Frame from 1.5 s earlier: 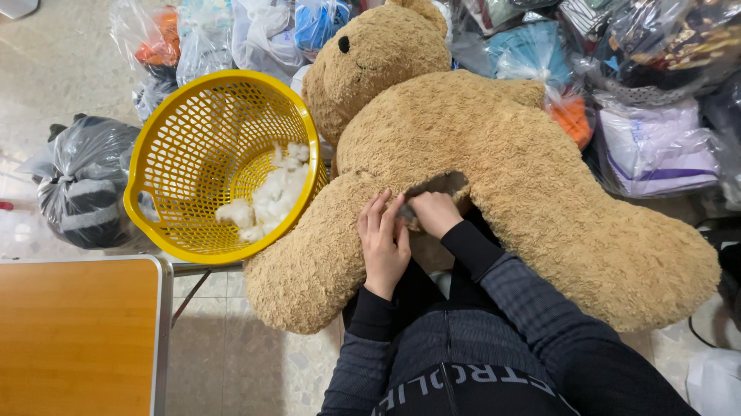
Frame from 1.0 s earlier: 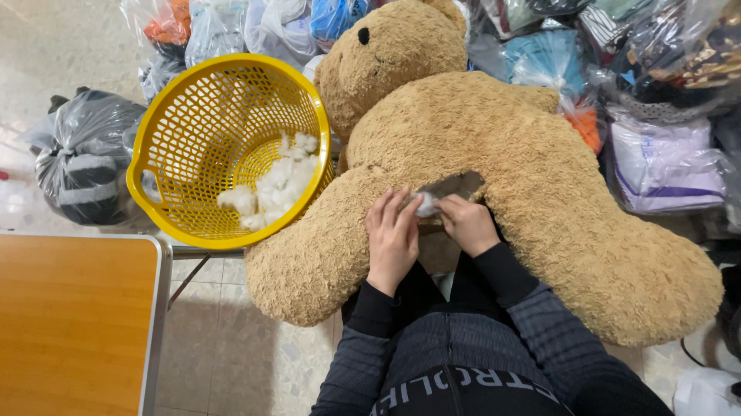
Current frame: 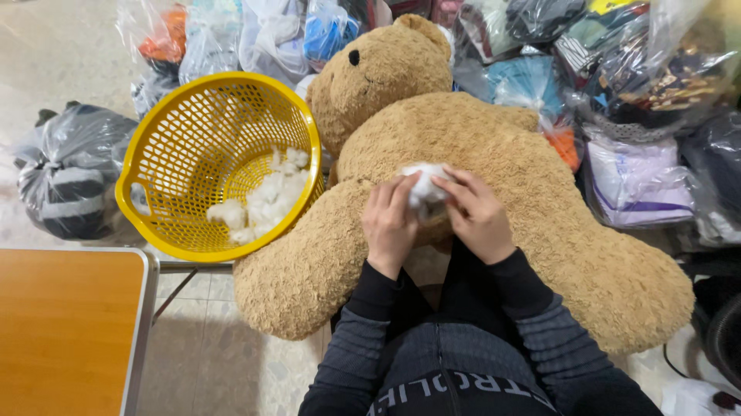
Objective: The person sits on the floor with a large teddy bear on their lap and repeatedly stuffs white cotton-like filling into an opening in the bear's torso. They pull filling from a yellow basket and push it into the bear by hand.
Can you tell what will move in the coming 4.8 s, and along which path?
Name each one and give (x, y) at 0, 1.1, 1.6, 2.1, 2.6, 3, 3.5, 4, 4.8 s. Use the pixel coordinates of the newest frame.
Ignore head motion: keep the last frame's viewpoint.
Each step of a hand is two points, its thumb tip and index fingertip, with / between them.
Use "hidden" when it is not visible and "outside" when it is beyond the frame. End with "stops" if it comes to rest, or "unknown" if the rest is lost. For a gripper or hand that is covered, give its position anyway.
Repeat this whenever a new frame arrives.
white stuffing clump: (425, 185) (277, 182) hidden hidden hidden hidden hidden hidden hidden
white stuffing clump: hidden hidden hidden hidden hidden (431, 211) (411, 208) (431, 215) (437, 190)
left hand: (405, 198)/(414, 172) (288, 192)/(250, 177) (347, 196)/(308, 177) (398, 211)/(377, 183) (397, 214)/(381, 184) (397, 215)/(390, 185) (400, 217)/(393, 188) (421, 227)/(416, 188) (425, 201)/(425, 163)
right hand: (450, 202)/(438, 178) (399, 218)/(399, 183) (432, 210)/(430, 204) (421, 230)/(434, 208) (410, 218)/(415, 219) (444, 208)/(438, 202) (418, 213)/(421, 206) (442, 225)/(431, 210) (442, 195)/(434, 189)

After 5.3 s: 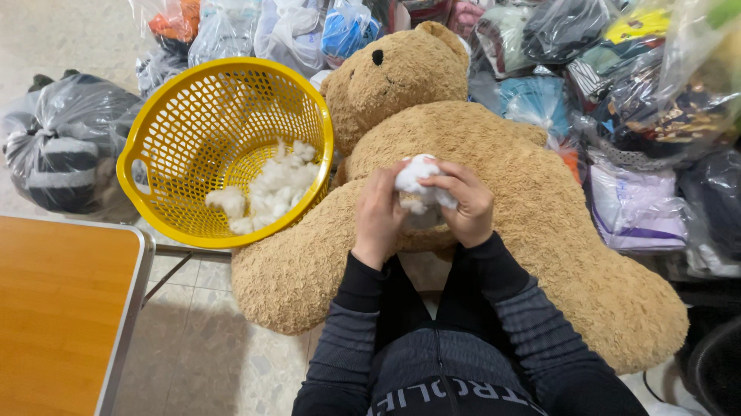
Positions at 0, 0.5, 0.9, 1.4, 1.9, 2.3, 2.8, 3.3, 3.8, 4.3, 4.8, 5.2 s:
white stuffing clump: (421, 183) (384, 182) (384, 200) (347, 193) (267, 183) hidden hidden hidden hidden hidden hidden hidden
white stuffing clump: hidden hidden hidden hidden hidden hidden hidden (436, 213) (447, 239) (417, 227) (424, 227) (446, 231)
left hand: (395, 188)/(405, 159) (368, 205)/(369, 178) (374, 215)/(368, 186) (326, 209)/(322, 190) (252, 203)/(220, 197) (316, 199)/(280, 182) (401, 216)/(396, 191) (422, 231)/(427, 200) (442, 236)/(453, 212) (408, 233)/(416, 208) (413, 235)/(422, 208) (443, 241)/(449, 198)
right hand: (431, 190)/(426, 177) (402, 185)/(395, 179) (396, 208)/(385, 187) (366, 199)/(361, 184) (347, 188)/(337, 178) (452, 207)/(445, 205) (428, 224)/(437, 214) (442, 225)/(442, 221) (455, 250)/(451, 240) (428, 225)/(438, 210) (442, 229)/(435, 214) (462, 234)/(451, 205)

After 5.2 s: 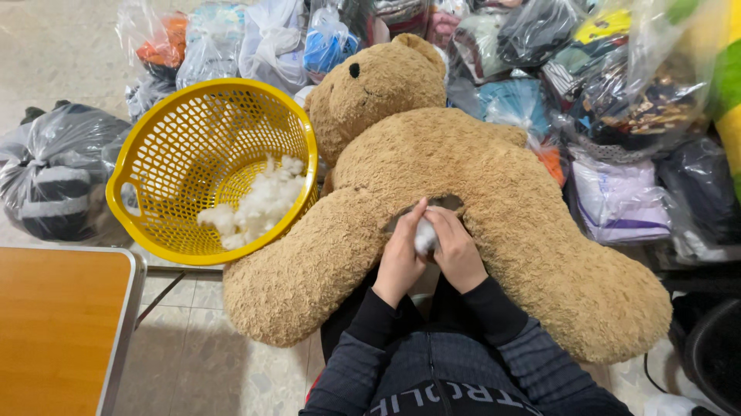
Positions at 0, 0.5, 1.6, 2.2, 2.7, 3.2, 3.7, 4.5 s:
white stuffing clump: (425, 235) (397, 183) (352, 181) hidden hidden hidden hidden hidden
left hand: (423, 244)/(424, 201) (382, 209)/(379, 177) (353, 181)/(345, 166) (272, 201)/(223, 201) (348, 205)/(330, 184) (373, 208)/(363, 189) (377, 213)/(370, 197) (416, 232)/(416, 207)
right hand: (441, 237)/(428, 209) (427, 180)/(406, 156) (372, 195)/(370, 163) (332, 238)/(325, 212) (409, 240)/(398, 225) (434, 258)/(435, 250) (430, 233)/(431, 235) (450, 229)/(443, 223)

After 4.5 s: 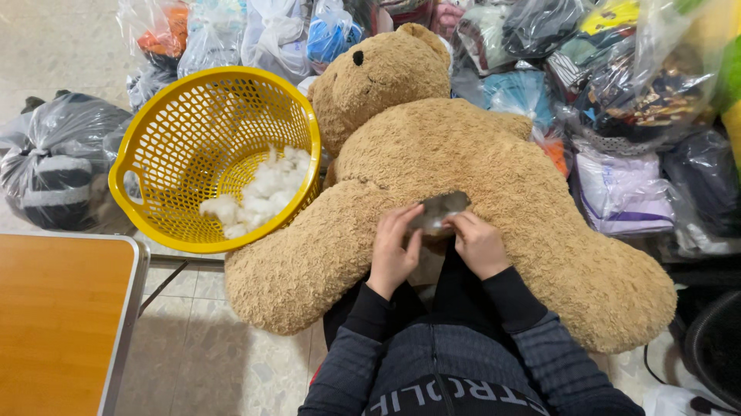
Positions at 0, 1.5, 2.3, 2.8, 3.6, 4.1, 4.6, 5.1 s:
white stuffing clump: (439, 224) (412, 223) (407, 204) (312, 180) hidden hidden hidden hidden
left hand: (419, 231)/(420, 206) (390, 232)/(403, 209) (396, 219)/(399, 192) (319, 200)/(306, 180) (348, 197)/(321, 177) (394, 209)/(380, 182) (396, 213)/(383, 186) (409, 224)/(407, 196)
right hand: (454, 227)/(446, 221) (431, 230)/(433, 229) (432, 219)/(418, 203) (403, 203)/(406, 171) (431, 219)/(426, 210) (402, 235)/(414, 226) (411, 230)/(413, 226) (443, 228)/(436, 223)

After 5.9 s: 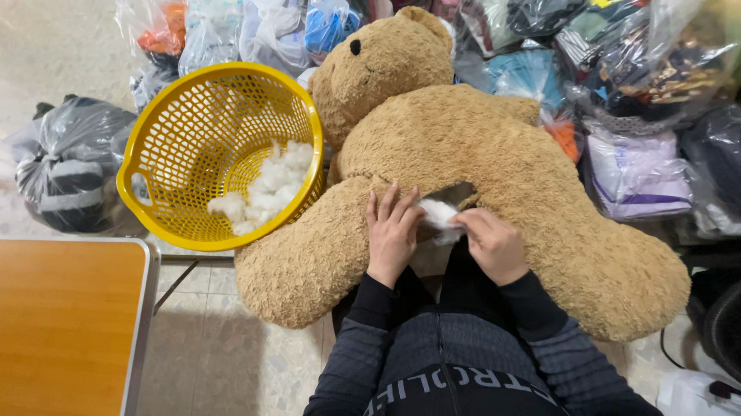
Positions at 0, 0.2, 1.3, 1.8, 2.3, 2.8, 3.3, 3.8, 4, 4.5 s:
white stuffing clump: (440, 216) (439, 220) (396, 222) (391, 221) (416, 224) (419, 229) (424, 240) (434, 219) (419, 200) (389, 195)
left hand: (419, 217)/(422, 210) (418, 218)/(438, 193) (403, 220)/(401, 212) (399, 218)/(394, 212) (413, 240)/(418, 203) (410, 223)/(408, 213) (416, 230)/(423, 222) (429, 210)/(428, 199) (424, 203)/(410, 178) (370, 211)/(370, 177)
right hand: (467, 226)/(455, 220) (463, 226)/(452, 220) (433, 217)/(430, 204) (423, 219)/(415, 208) (435, 229)/(427, 217) (422, 230)/(421, 205) (434, 229)/(429, 215) (455, 200)/(440, 187) (444, 190)/(425, 167) (403, 226)/(394, 175)

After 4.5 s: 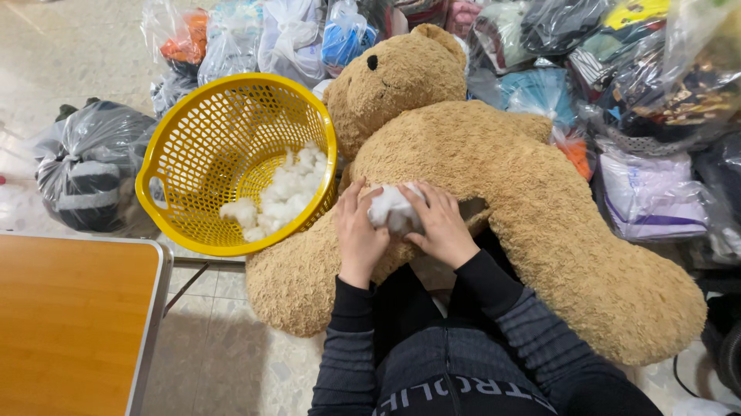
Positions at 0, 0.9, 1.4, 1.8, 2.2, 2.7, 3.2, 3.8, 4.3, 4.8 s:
white stuffing clump: (395, 207) (408, 193) (320, 197) (296, 173) stops
white stuffing clump: hidden hidden hidden hidden hidden hidden hidden (440, 221) (431, 221) (423, 220)
left hand: (377, 223)/(380, 190) (411, 205)/(385, 172) (300, 208)/(279, 197) (275, 219)/(218, 221) (293, 220)/(263, 207) (376, 219)/(366, 198) (399, 226)/(395, 204) stops
right hand: (410, 240)/(403, 188) (416, 199)/(406, 174) (330, 230)/(302, 190) (311, 235)/(301, 198) (328, 238)/(321, 211) (427, 235)/(429, 227) (404, 231)/(415, 228) (460, 224)/(454, 217) (415, 226)/(424, 224) (437, 228)/(431, 220)

